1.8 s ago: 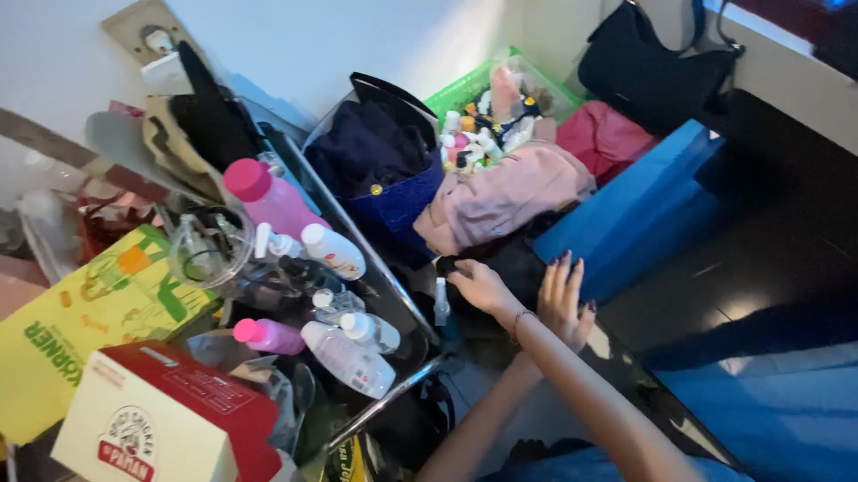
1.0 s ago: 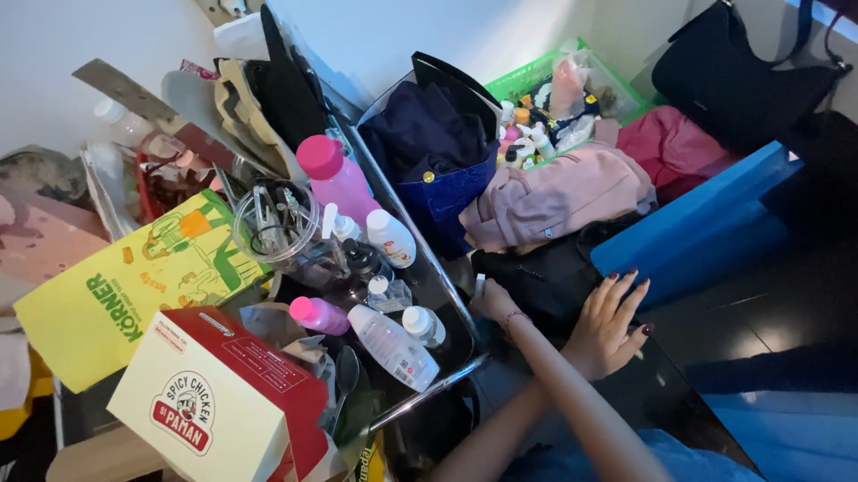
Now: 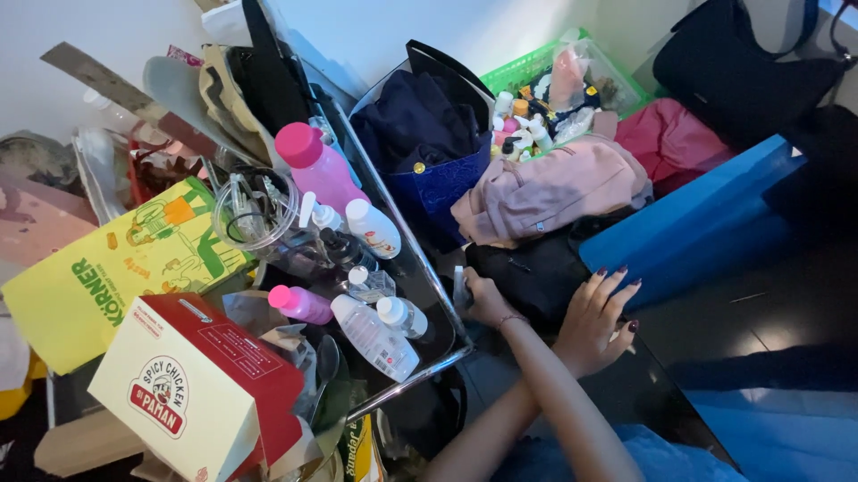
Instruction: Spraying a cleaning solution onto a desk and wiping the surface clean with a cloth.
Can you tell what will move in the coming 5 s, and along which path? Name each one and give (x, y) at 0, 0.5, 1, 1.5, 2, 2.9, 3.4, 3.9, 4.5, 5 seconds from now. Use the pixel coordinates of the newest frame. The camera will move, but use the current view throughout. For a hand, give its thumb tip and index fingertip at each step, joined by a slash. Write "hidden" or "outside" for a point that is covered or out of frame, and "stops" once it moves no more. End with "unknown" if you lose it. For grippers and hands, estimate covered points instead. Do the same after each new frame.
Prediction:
spray bottle of blue cleaner: (460, 292) (454, 261) (583, 236) outside outside outside outside outside outside outside
left hand: (635, 322)/(639, 288) (632, 317)/(640, 284) (633, 308)/(640, 283) (681, 316)/(681, 294) outside outside unknown
right hand: (454, 308)/(460, 278) (445, 286)/(452, 236) (548, 217)/(606, 166) outside outside outside outside outside outside outside

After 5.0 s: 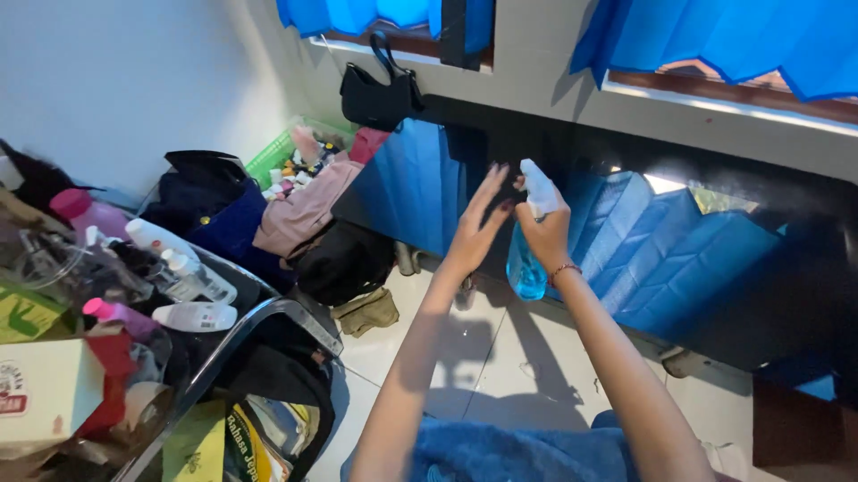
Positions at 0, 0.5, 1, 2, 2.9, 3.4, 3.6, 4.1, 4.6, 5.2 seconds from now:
spray bottle of blue cleaner: (530, 241) (507, 271) (513, 272) (535, 274) (542, 319) (584, 333) (597, 319) (616, 285) (659, 288) (696, 190)
left hand: (509, 203)/(508, 169) (409, 224)/(412, 208) (412, 228)/(416, 211) (407, 234)/(415, 219) (392, 257)/(395, 240) (416, 246)/(420, 225) (431, 219)/(435, 201) (437, 187)/(445, 170) (469, 173)/(477, 158) (554, 78)/(562, 73)
right hand: (520, 203)/(525, 175) (490, 216)/(488, 214) (495, 213)/(500, 211) (519, 216)/(526, 214) (514, 275)/(509, 270) (563, 288)/(559, 275) (581, 273)/(576, 263) (610, 228)/(611, 217) (641, 234)/(641, 222) (698, 151)/(700, 146)

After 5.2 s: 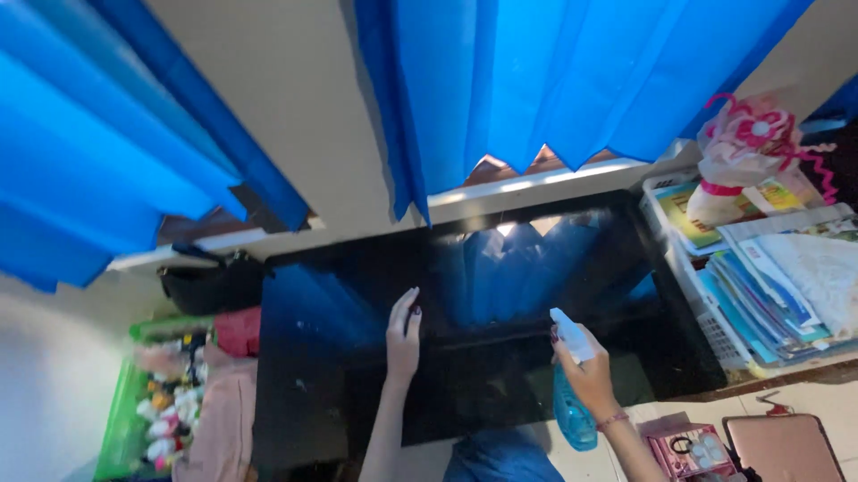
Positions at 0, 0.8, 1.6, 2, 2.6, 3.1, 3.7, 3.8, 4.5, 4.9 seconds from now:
spray bottle of blue cleaner: (572, 384) (616, 329) (694, 410) (716, 449) outside outside outside outside outside outside
left hand: (415, 311)/(416, 290) (499, 243)/(506, 229) (591, 303)/(595, 289) (588, 359)/(590, 341) outside outside outside outside outside outside
right hand: (556, 342)/(553, 328) (623, 283)/(636, 280) (677, 362)/(679, 356) (706, 405)/(703, 402) outside outside outside outside outside outside

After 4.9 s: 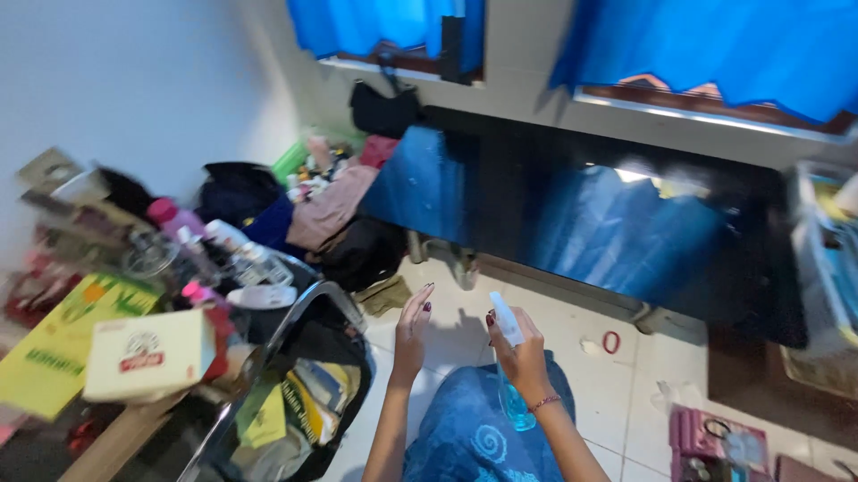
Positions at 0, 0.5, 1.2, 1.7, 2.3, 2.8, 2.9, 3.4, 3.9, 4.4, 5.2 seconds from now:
spray bottle of blue cleaner: (511, 361) (485, 355) (549, 347) (487, 322) (449, 310) (447, 309) (447, 310) (448, 312) (448, 312) (446, 304) hidden
beige cleaning cloth: (385, 295) (385, 295) (385, 295) (385, 295) (385, 295) (384, 291) (384, 293) (384, 298) (385, 291) (390, 275) (478, 316)
left hand: (428, 305)/(432, 285) (407, 307)/(411, 287) (484, 313)/(491, 296) (448, 305)/(452, 296) (424, 301)/(426, 294) (402, 289)/(395, 284) (402, 295)/(397, 293) (405, 303)/(393, 290) (380, 291)/(378, 282) (397, 280)/(372, 270) (442, 313)/(432, 297)
right hand: (492, 319)/(492, 319) (464, 314)/(464, 314) (543, 327)/(545, 317) (476, 313)/(484, 296) (436, 304)/(441, 285) (436, 302)/(435, 289) (435, 303)/(436, 289) (435, 305)/(438, 291) (439, 309)/(441, 288) (446, 296)/(447, 280) (493, 322)/(494, 302)

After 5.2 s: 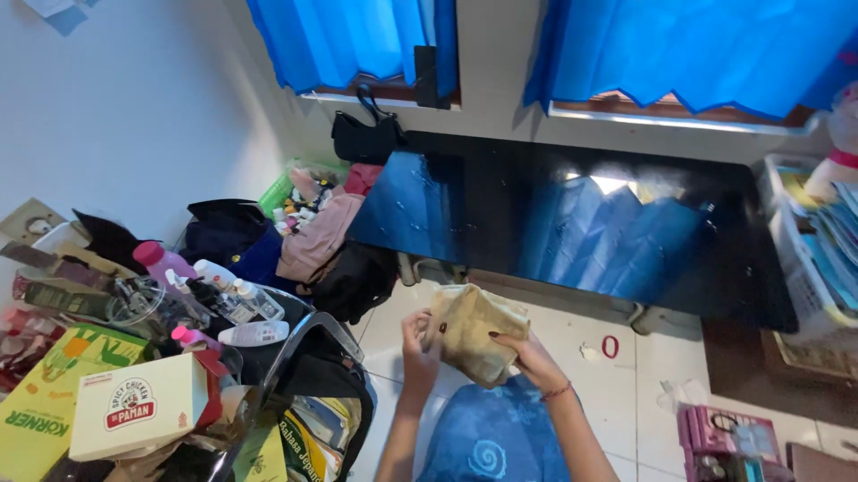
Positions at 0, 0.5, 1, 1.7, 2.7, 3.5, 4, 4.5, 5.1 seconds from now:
beige cleaning cloth: (476, 332) (490, 357) (505, 358) (511, 328) (506, 209) (464, 197) (461, 195) (434, 181) (426, 193)
left hand: (440, 331)/(428, 317) (446, 321)/(462, 327) (462, 331)/(474, 334) (460, 314)/(471, 306) (481, 227)/(478, 225) (431, 232)/(427, 231) (400, 222)/(398, 222) (379, 196)/(366, 196) (368, 204)/(359, 203)
right hand: (491, 336)/(491, 315) (531, 388)/(515, 360) (551, 389)/(529, 366) (526, 361)/(528, 337) (501, 198)/(504, 187) (430, 186)/(445, 169) (425, 194)/(438, 166) (399, 177)/(413, 164) (395, 200)/(396, 171)

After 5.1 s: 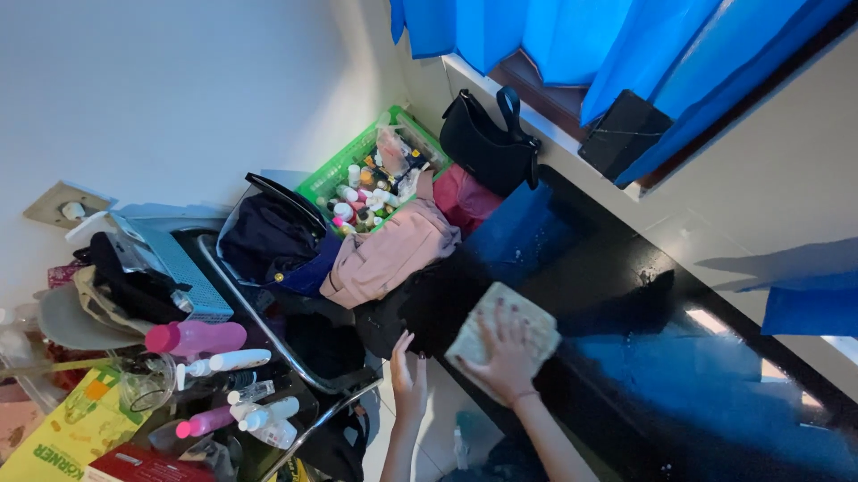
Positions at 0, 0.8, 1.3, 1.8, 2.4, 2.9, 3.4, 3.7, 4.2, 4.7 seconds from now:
beige cleaning cloth: (504, 341) (462, 337) (512, 309) (447, 318) (456, 298) (463, 321) (444, 306) (432, 338) (484, 316) (458, 351)
left hand: (420, 355)/(413, 335) (392, 367)/(384, 348) (405, 362)/(397, 343) (392, 367)/(382, 350) (392, 367)/(385, 352) (375, 374)/(365, 356) (390, 371)/(382, 352) (377, 379)/(367, 360) (392, 373)/(383, 355) (390, 374)/(381, 356)
right hand: (456, 359)/(478, 309) (415, 360)/(434, 308) (466, 312)/(495, 273) (404, 342)/(420, 293) (412, 310)/(435, 268) (419, 346)/(438, 294) (399, 321)/(424, 273) (391, 371)/(400, 318) (438, 326)/(463, 281) (412, 381)/(429, 326)

